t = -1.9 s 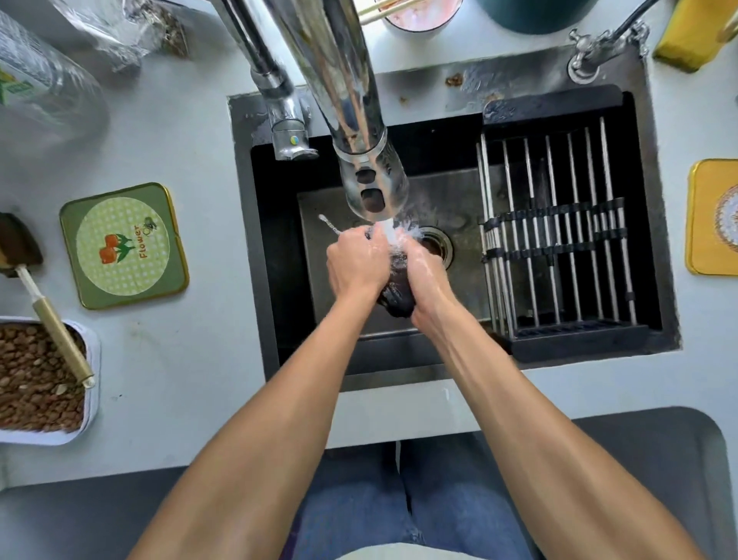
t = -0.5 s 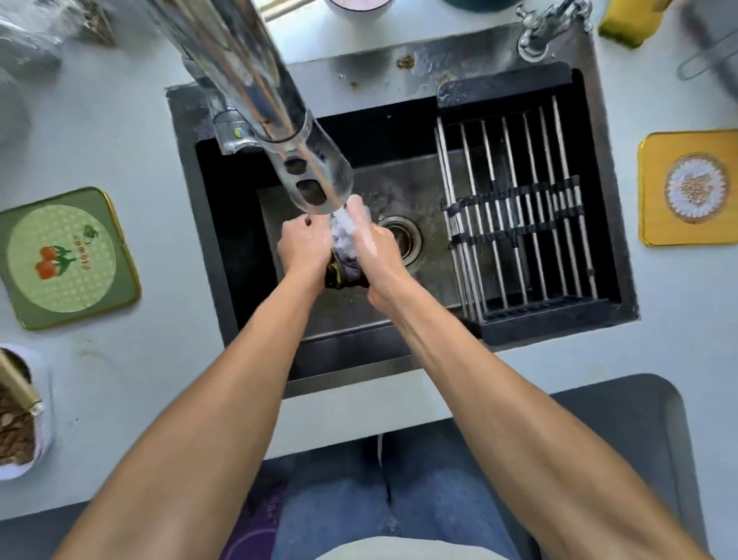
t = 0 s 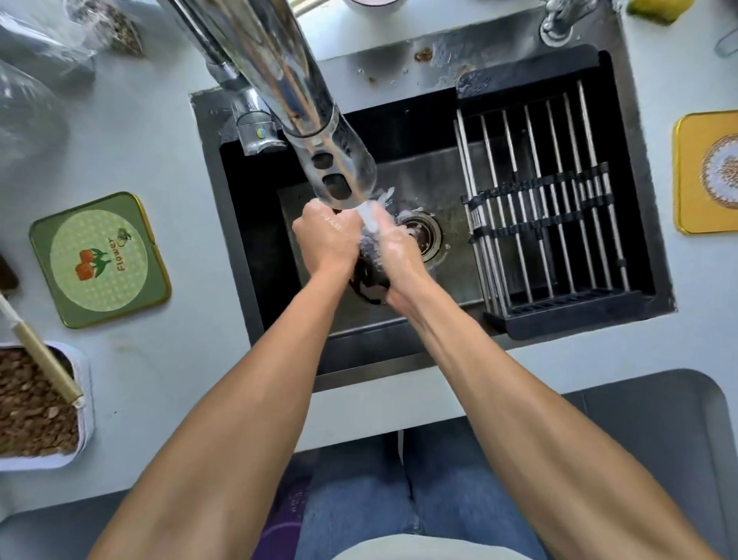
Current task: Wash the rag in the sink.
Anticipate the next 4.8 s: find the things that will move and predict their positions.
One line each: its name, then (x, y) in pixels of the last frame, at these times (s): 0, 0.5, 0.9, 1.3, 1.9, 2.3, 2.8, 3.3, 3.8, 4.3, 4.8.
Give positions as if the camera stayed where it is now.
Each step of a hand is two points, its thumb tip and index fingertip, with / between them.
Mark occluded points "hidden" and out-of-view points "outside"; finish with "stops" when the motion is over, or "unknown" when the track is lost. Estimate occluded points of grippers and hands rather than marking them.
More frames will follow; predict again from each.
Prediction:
dark gray rag: (369, 263) (375, 251) (374, 238) (398, 245) (400, 233) (391, 233) (390, 267) (369, 266) (378, 275) (378, 250) (385, 263)
left hand: (352, 197)/(346, 223) (374, 219)/(374, 216) (411, 267)/(407, 225) (348, 210)/(369, 237) (382, 201)/(368, 244) (398, 203)/(397, 228) (373, 198)/(379, 233) (361, 190)/(359, 204) (364, 194)/(375, 217) (331, 208)/(352, 216) (356, 228)/(364, 223)
right hand: (370, 201)/(351, 228) (408, 224)/(407, 223) (401, 203)/(383, 236) (409, 219)/(386, 222) (410, 198)/(405, 218) (394, 210)/(374, 225) (388, 221)/(372, 252) (370, 204)/(358, 232) (376, 208)/(356, 242) (401, 201)/(391, 218) (372, 207)/(356, 234)

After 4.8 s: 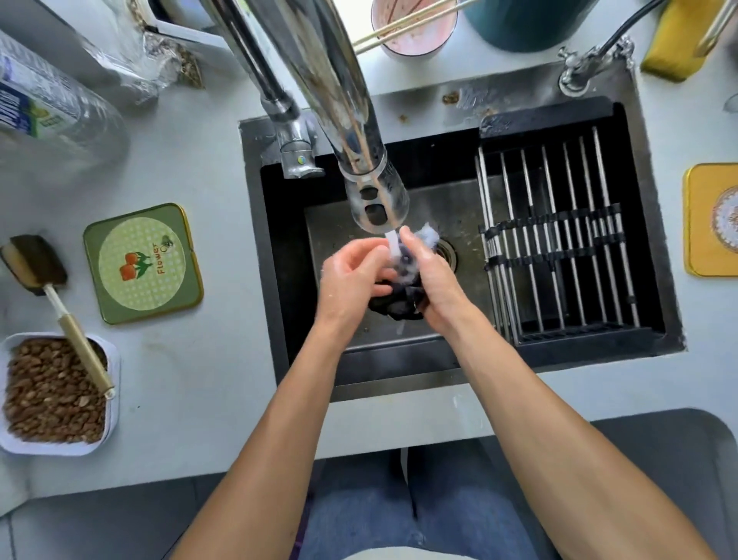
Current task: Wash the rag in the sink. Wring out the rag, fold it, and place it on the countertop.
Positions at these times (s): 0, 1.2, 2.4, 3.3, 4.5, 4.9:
dark gray rag: (404, 283) (413, 278) (391, 292) (383, 291) (401, 291) (405, 288)
left hand: (380, 249)/(388, 245) (416, 249)/(402, 242) (399, 329)/(376, 320) (403, 315)/(385, 315) (388, 285)/(384, 279) (392, 282)/(386, 275)
right hand: (396, 231)/(378, 254) (405, 239)/(390, 254) (416, 290)/(400, 271) (432, 303)/(414, 252) (409, 315)/(423, 318) (402, 315)/(421, 315)

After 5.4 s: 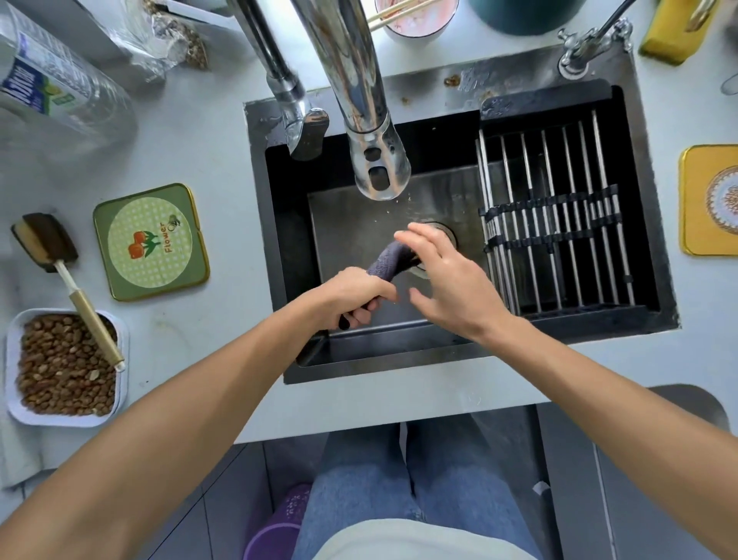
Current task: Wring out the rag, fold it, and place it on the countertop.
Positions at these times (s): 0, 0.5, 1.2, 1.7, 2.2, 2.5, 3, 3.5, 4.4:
dark gray rag: (383, 270) (402, 296) (409, 272) (408, 273) (405, 271) (411, 271) (405, 280) (434, 301) (613, 395)
left hand: (397, 300)/(378, 296) (433, 331)/(399, 323) (389, 272)/(387, 271) (394, 270)/(386, 263) (392, 269)/(381, 267) (404, 279)/(393, 271) (427, 306)/(401, 296) (423, 318)/(430, 295) (621, 359)/(618, 373)
right hand: (411, 291)/(400, 233) (402, 273)/(414, 270) (417, 285)/(428, 285) (412, 302)/(424, 298) (403, 291)/(421, 293) (411, 285)/(415, 269) (422, 276)/(423, 276) (463, 268)/(426, 276) (663, 383)/(633, 387)

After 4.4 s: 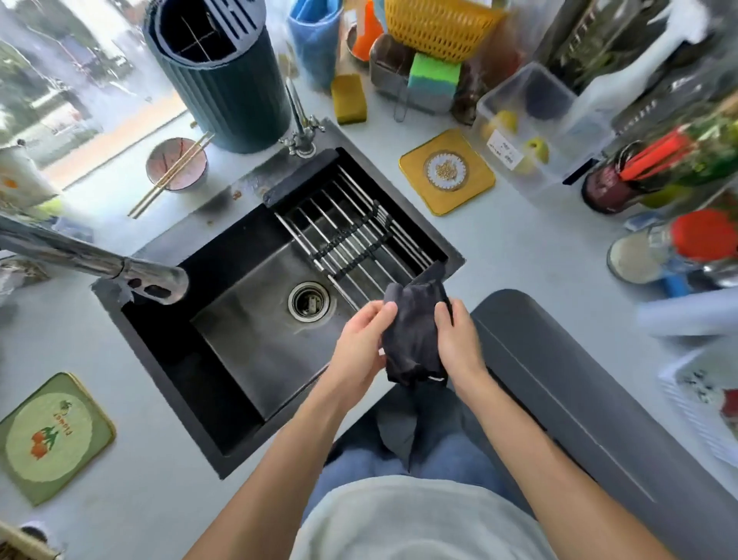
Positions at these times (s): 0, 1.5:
dark gray rag: (415, 329) (513, 250)
left hand: (392, 305)/(402, 315) (488, 259)/(483, 219)
right hand: (442, 303)/(432, 316) (533, 253)/(551, 224)

